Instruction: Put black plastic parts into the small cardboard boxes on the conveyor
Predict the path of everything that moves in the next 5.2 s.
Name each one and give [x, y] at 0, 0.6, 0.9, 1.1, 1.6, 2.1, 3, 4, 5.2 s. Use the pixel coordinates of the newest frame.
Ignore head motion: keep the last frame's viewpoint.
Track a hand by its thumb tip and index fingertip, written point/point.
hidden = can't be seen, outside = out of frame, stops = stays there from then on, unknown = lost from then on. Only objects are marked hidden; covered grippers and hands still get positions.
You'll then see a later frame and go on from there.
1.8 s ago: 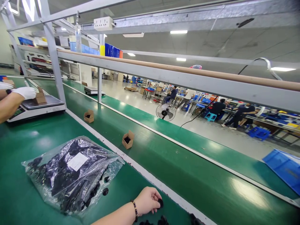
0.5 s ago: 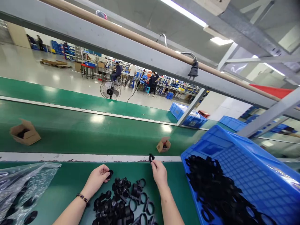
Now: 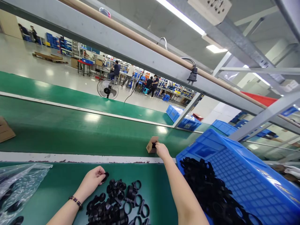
black plastic ring clamp: [154, 145] [145, 145] [138, 145] [138, 145] hidden hidden hidden hidden hidden
black plastic round knob: hidden hidden hidden hidden hidden [107, 185] [101, 179] [103, 176] [95, 166]
black plastic ring clamp: hidden hidden hidden hidden hidden [135, 185] [134, 186] [141, 173] [141, 166]
left hand: [107, 174]/[104, 176] [107, 175]/[104, 176] [107, 172]/[105, 175] [109, 174]/[107, 175] [105, 168]/[105, 169] [108, 187]/[115, 180] [106, 174]/[105, 176] [104, 176]/[106, 176] [94, 163]/[94, 164]
right hand: [158, 148]/[156, 148] [146, 152]/[143, 148] [140, 153]/[137, 150] [114, 178]/[114, 168] [138, 142]/[138, 139] [142, 166]/[141, 166] [135, 188]/[135, 182] [140, 174]/[141, 172] [141, 170]/[141, 170]

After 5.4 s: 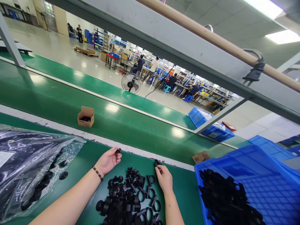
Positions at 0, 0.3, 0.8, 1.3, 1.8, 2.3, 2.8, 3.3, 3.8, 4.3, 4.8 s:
black plastic round knob: [118, 151] [119, 151] [124, 158] [125, 159] [125, 160] [126, 160] [126, 161] [130, 163] [157, 142] hidden hidden
black plastic ring clamp: [157, 164] [157, 164] [158, 164] [158, 164] [168, 162] [174, 149] hidden hidden hidden hidden hidden
left hand: [118, 149]/[118, 150] [118, 149]/[119, 150] [125, 156]/[122, 157] [126, 157]/[123, 159] [127, 158]/[124, 161] [128, 158]/[125, 161] [127, 158]/[125, 161] [130, 163]/[128, 163] [129, 166]/[132, 164] [127, 170]/[130, 171] [128, 172]/[130, 175]
right hand: [157, 168]/[157, 168] [158, 168]/[156, 165] [160, 169]/[157, 166] [160, 168]/[157, 167] [172, 166]/[169, 163] [176, 152]/[172, 150] [169, 153]/[164, 145] [138, 165]/[138, 156] [157, 142]/[155, 142] [167, 142]/[164, 139] [167, 167]/[166, 166]

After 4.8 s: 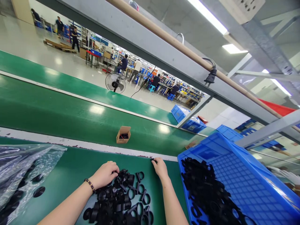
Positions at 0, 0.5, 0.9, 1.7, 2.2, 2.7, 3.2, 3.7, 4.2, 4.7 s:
black plastic round knob: hidden hidden hidden [114, 161] [113, 160] [115, 166] [118, 169] stops
black plastic ring clamp: hidden hidden hidden [139, 176] [138, 169] [138, 165] [145, 162] [159, 137] [152, 135] hidden
left hand: [117, 173]/[119, 175] [116, 170]/[118, 172] [116, 170]/[118, 170] [115, 159]/[113, 161] [114, 158]/[112, 160] [115, 164]/[113, 166] [118, 168]/[116, 171] stops
right hand: [154, 161]/[153, 161] [116, 132]/[114, 132] [105, 136]/[103, 135] [143, 161]/[141, 164] [144, 173]/[139, 172] [143, 168]/[139, 169] [148, 165]/[145, 164] [161, 139]/[159, 139] [155, 136]/[153, 136] [148, 139]/[146, 138]

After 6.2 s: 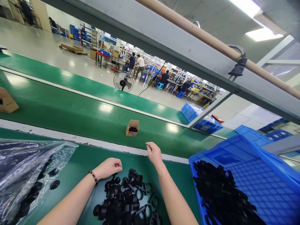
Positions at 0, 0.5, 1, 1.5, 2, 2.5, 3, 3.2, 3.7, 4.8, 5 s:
black plastic round knob: hidden hidden hidden [115, 172] [118, 180] [115, 159] [117, 165] [118, 164] [119, 166] [122, 162] [125, 163]
black plastic ring clamp: hidden hidden hidden hidden [147, 189] [151, 183] [151, 170] [150, 170] [169, 157] [164, 142] [161, 141]
left hand: [122, 168]/[121, 170] [121, 167]/[123, 168] [120, 166]/[123, 166] [113, 178]/[120, 175] [115, 178]/[116, 178] [117, 160]/[116, 162] [117, 163]/[119, 165] [119, 164]/[119, 165] [119, 165]/[118, 167] [122, 161]/[122, 163] [125, 164]/[124, 166]
right hand: [148, 145]/[144, 143] [125, 133]/[122, 123] [121, 129]/[118, 119] [155, 160]/[152, 156] [158, 183]/[155, 182] [158, 185]/[151, 184] [155, 175]/[151, 172] [153, 175]/[151, 173] [169, 161]/[166, 159] [155, 150]/[154, 144] [126, 168]/[126, 159]

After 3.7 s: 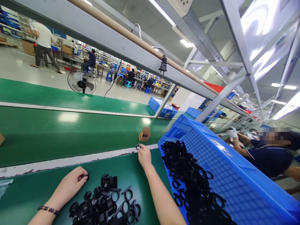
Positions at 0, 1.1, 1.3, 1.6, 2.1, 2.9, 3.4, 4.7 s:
black plastic round knob: [87, 177] [89, 171] [93, 170] [119, 141] hidden hidden hidden hidden
black plastic ring clamp: [138, 147] [130, 135] [127, 135] hidden hidden hidden hidden hidden
left hand: [87, 176]/[86, 178] [89, 171]/[90, 172] [92, 172]/[92, 174] [90, 170]/[93, 168] [90, 173]/[94, 172] [90, 177]/[96, 172] [90, 173]/[93, 172] [89, 174]/[89, 177]
right hand: [139, 151]/[137, 150] [125, 145]/[123, 140] [94, 175]/[93, 167] [117, 143]/[117, 142] [124, 135]/[121, 130] [100, 173]/[96, 172] [93, 174]/[90, 172] [159, 137]/[158, 135]

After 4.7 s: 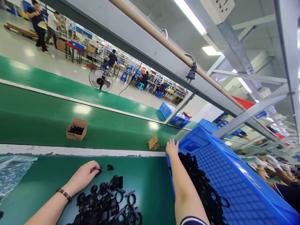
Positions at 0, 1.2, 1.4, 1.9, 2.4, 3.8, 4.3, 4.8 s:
black plastic round knob: [99, 170] [98, 170] [99, 170] [99, 170] [99, 168] [87, 135] hidden hidden
black plastic ring clamp: hidden hidden [127, 167] [133, 159] [124, 133] hidden hidden hidden
left hand: [98, 169]/[98, 172] [98, 169]/[98, 171] [98, 169]/[98, 171] [98, 168]/[98, 171] [98, 168]/[98, 170] [88, 136]/[89, 136] [76, 147]/[81, 143] [109, 165]/[115, 163]
right hand: [170, 146]/[168, 143] [111, 167]/[111, 162] [121, 169]/[122, 171] [133, 163]/[132, 164] [126, 136]/[125, 136] [104, 143]/[100, 136] [129, 157]/[126, 156] [131, 170]/[129, 173]

